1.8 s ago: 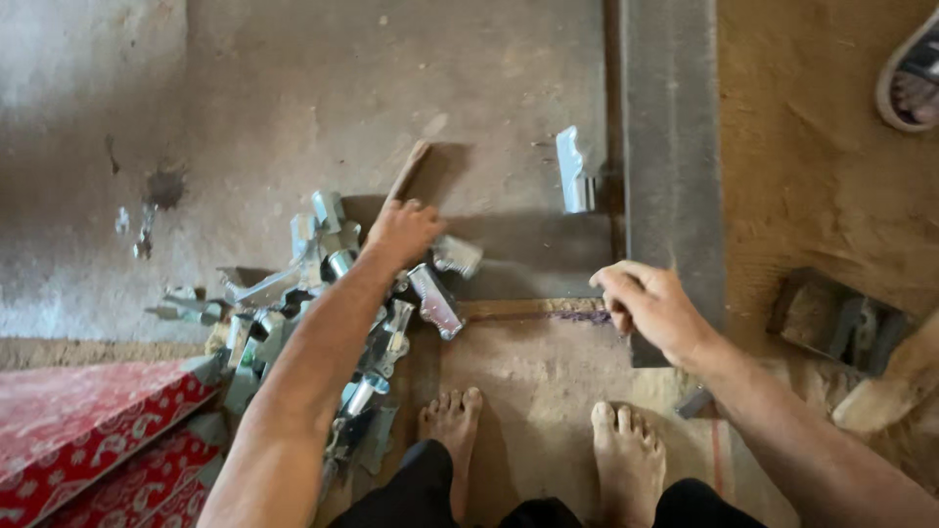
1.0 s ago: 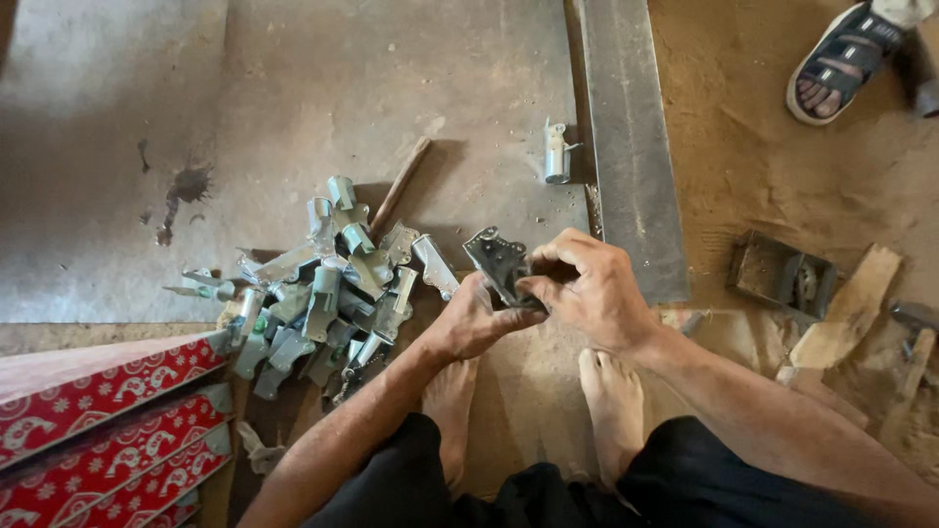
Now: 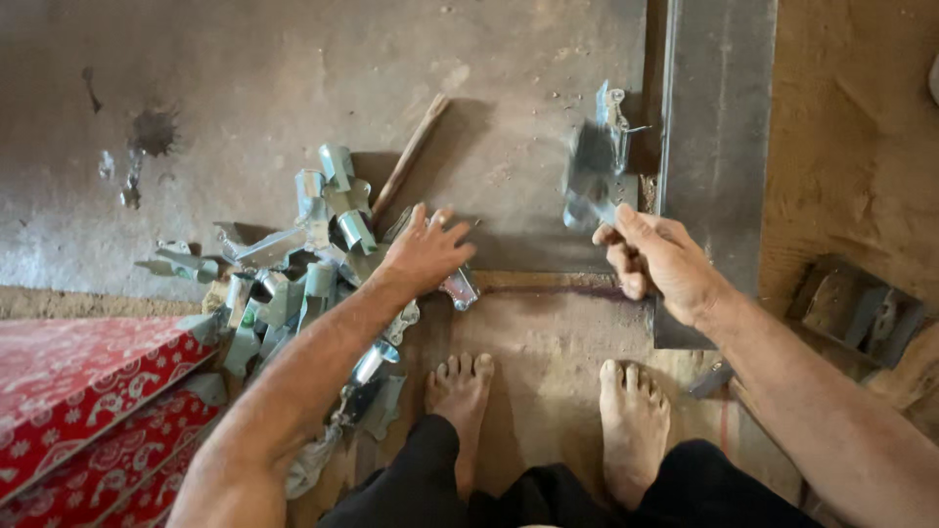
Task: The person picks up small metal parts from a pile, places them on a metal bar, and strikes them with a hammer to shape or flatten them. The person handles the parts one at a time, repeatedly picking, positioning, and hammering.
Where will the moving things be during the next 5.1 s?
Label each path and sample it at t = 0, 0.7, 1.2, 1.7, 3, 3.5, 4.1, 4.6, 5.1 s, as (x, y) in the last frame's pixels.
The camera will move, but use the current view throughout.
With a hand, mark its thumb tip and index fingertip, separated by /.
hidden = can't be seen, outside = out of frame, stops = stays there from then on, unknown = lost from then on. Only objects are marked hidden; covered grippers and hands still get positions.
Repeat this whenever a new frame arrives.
silver metal corner bracket: (590, 176) (563, 124) stops
silver metal corner bracket: (458, 283) (558, 250) (619, 279) (592, 168) (596, 77) stops
greenish metal corner bracket: (358, 239) (358, 239) (358, 239) hidden (500, 195) (533, 257) (592, 295) (605, 127) (605, 127)
greenish metal corner bracket: (339, 173) (339, 173) (339, 173) (339, 173) (339, 173) (339, 173) (339, 173) (339, 180) (372, 171)
left hand: (453, 290)/(460, 252) (573, 305)/(568, 263) (566, 267)/(588, 234) (431, 199)/(423, 155) (473, 242)/(451, 174) (576, 333)/(578, 287) (562, 307)/(564, 265) (308, 182)/(316, 136) (415, 215)/(415, 190)
right hand: (618, 222)/(602, 252) (575, 278)/(583, 265) (611, 309)/(602, 288) (617, 204)/(617, 233) (544, 266)/(541, 247) (555, 292)/(564, 280) (595, 287)/(589, 307) (657, 215)/(638, 236) (574, 253)/(571, 240)

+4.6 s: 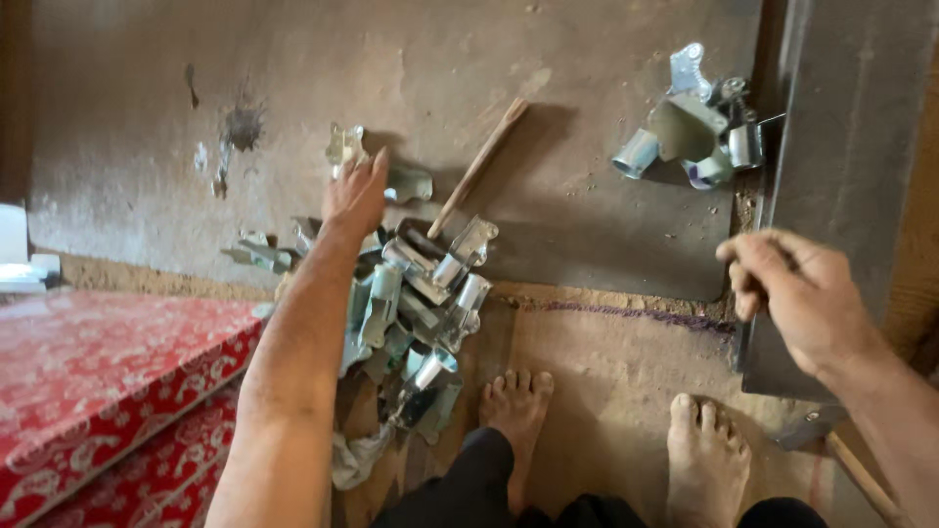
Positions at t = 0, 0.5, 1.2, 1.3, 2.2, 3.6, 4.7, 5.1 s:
greenish metal corner bracket: (405, 183) (440, 182) (650, 328) (661, 333) (700, 241) stops
silver metal corner bracket: (345, 147) (345, 147) (345, 147) (345, 147) (355, 164) (697, 343) (707, 176) (707, 176)
silver metal corner bracket: (467, 249) (467, 249) (467, 249) (467, 249) (467, 249) (467, 249) (468, 251) (490, 237)
left hand: (375, 183)/(385, 139) (481, 226)/(482, 200) (600, 317)/(633, 286) (599, 316)/(635, 281) (389, 192)/(353, 185) (643, 339)/(665, 305) (455, 280)/(448, 236) (524, 281)/(504, 258)
right hand: (753, 239)/(727, 261) (654, 279)/(651, 263) (638, 355)/(645, 351) (649, 352)/(657, 306) (737, 296)/(719, 305) (677, 348)/(675, 349) (713, 278)/(715, 269) (698, 299)/(689, 292)

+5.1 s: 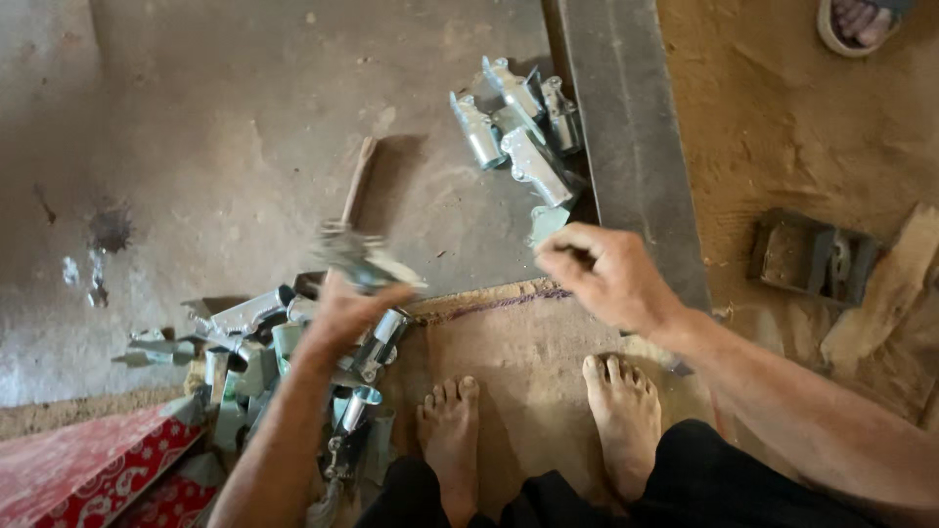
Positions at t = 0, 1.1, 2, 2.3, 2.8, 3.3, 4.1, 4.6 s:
silver metal corner bracket: (367, 261) (576, 318) (449, 193) stops
silver metal corner bracket: (381, 340) (381, 340) (404, 248) (487, 264) (539, 279) (540, 279) (511, 227) (511, 227)
greenish metal corner bracket: (289, 358) (289, 358) (289, 358) (289, 358) (289, 358) (289, 358) (257, 300) (492, 292)
left hand: (410, 292)/(391, 277) (516, 345)/(519, 301) (393, 267)/(378, 227) (523, 314)/(517, 276) (505, 296)/(499, 265) (533, 322)/(514, 274) (223, 309)/(213, 267) (534, 344)/(537, 309)
right hand: (543, 261)/(539, 258) (565, 333)/(555, 317) (534, 275)/(535, 286) (519, 288)/(526, 262) (545, 294)/(541, 288) (545, 293)/(541, 304) (544, 267)/(539, 269) (509, 321)/(521, 288)

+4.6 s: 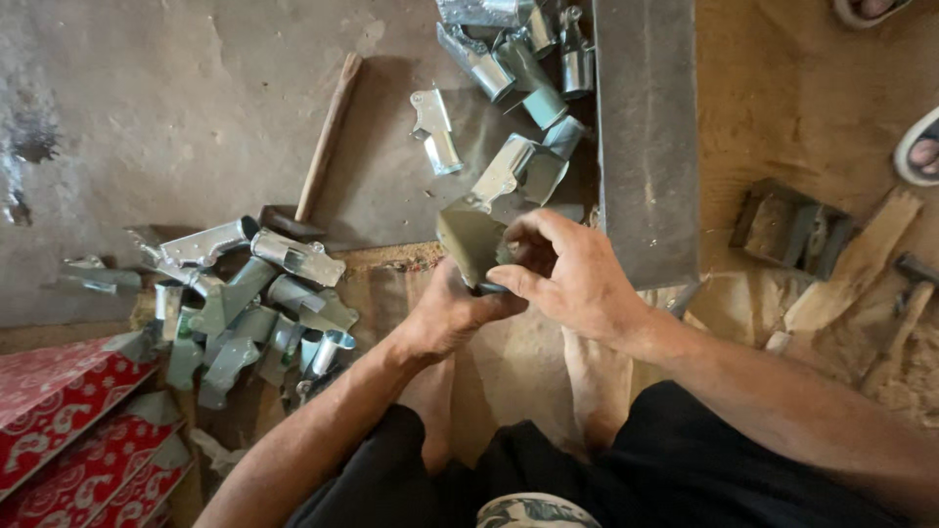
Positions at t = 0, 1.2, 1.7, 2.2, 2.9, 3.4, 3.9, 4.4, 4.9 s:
greenish metal corner bracket: (477, 242) (563, 275) (469, 115) stops
greenish metal corner bracket: (235, 295) (235, 295) (241, 283) (321, 224) (455, 278) (552, 282) (501, 262) (514, 49) (514, 49)
silver metal corner bracket: (298, 257) (298, 257) (298, 257) (298, 257) (298, 257) (298, 257) (298, 257) (299, 263) (303, 174)
left hand: (520, 301)/(525, 263) (501, 296)/(502, 250) (249, 297)/(193, 286) (300, 266)/(304, 259) (494, 323)/(481, 224) (481, 291)/(521, 231) (499, 304)/(499, 213) (285, 234)/(249, 247) (301, 236)/(325, 204)
right hand: (496, 274)/(512, 239) (547, 280)/(536, 291) (551, 203)/(542, 215) (512, 236)/(516, 213) (483, 297)/(484, 268) (542, 296)/(529, 255) (522, 262)/(504, 257) (527, 238)/(534, 221) (502, 242)/(497, 225)

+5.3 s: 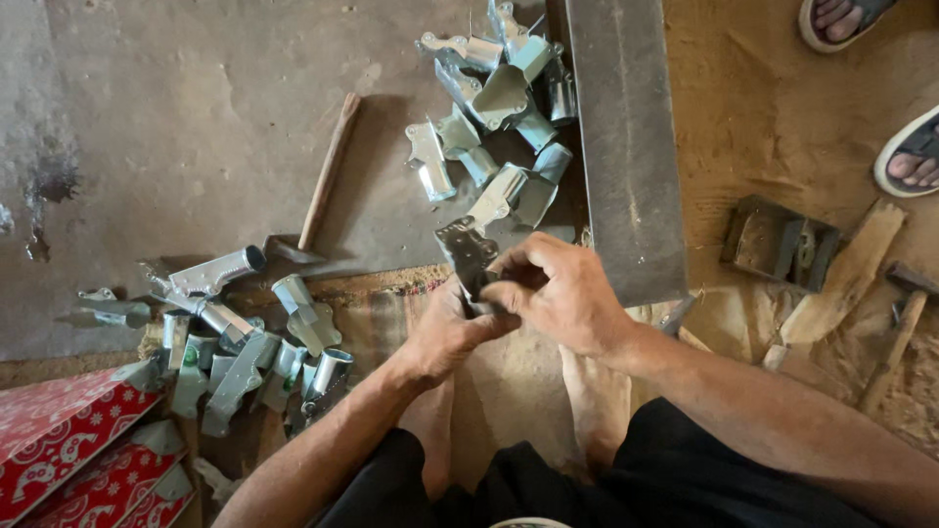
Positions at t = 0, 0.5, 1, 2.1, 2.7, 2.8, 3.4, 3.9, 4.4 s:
silver metal corner bracket: (469, 260) (555, 309) (490, 269) (512, 109) (512, 109) (512, 109) hidden hidden hidden
greenish metal corner bracket: (305, 312) (305, 312) (305, 312) (476, 279) (543, 304) (524, 290) (509, 147) stops
silver metal corner bracket: (216, 271) (216, 271) (216, 271) (216, 271) (216, 271) (216, 271) (213, 274) (399, 332) (432, 374)
left hand: (515, 318)/(523, 286) (497, 315)/(508, 278) (472, 327)/(475, 261) (507, 326)/(513, 289) (505, 325)/(509, 272) (517, 317)/(502, 266) (245, 278)/(233, 252) (413, 267)/(443, 276) (476, 377)/(498, 321)
right hand: (493, 287)/(501, 267) (528, 307)/(524, 309) (511, 263)/(507, 279) (494, 297)/(506, 283) (541, 316)/(533, 304) (543, 307)/(541, 305) (554, 249)/(546, 270) (455, 341)/(433, 305) (470, 372)/(467, 351)

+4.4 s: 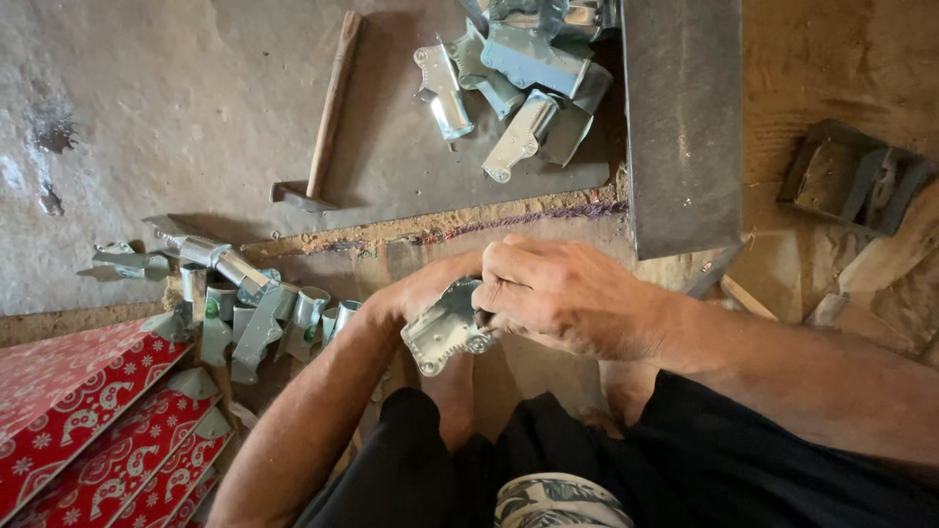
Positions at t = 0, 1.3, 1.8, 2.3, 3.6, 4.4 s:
silver metal corner bracket: (448, 326) (513, 104) (473, 114) stops
silver metal corner bracket: (239, 270) (239, 270) (219, 261) (461, 199) (555, 249) (549, 16)
greenish metal corner bracket: (263, 329) (263, 329) (263, 329) (263, 329) (263, 329) (226, 229)
left hand: (495, 328)/(519, 268) (411, 237)/(401, 172) (256, 250)/(204, 235) (452, 261)/(459, 217) (490, 254)/(511, 214) (262, 188)/(191, 166)
right hand: (487, 326)/(484, 303) (578, 156)/(555, 177) (568, 204)/(564, 211) (484, 246)/(493, 211) (540, 266)/(548, 256) (592, 170)/(586, 200)

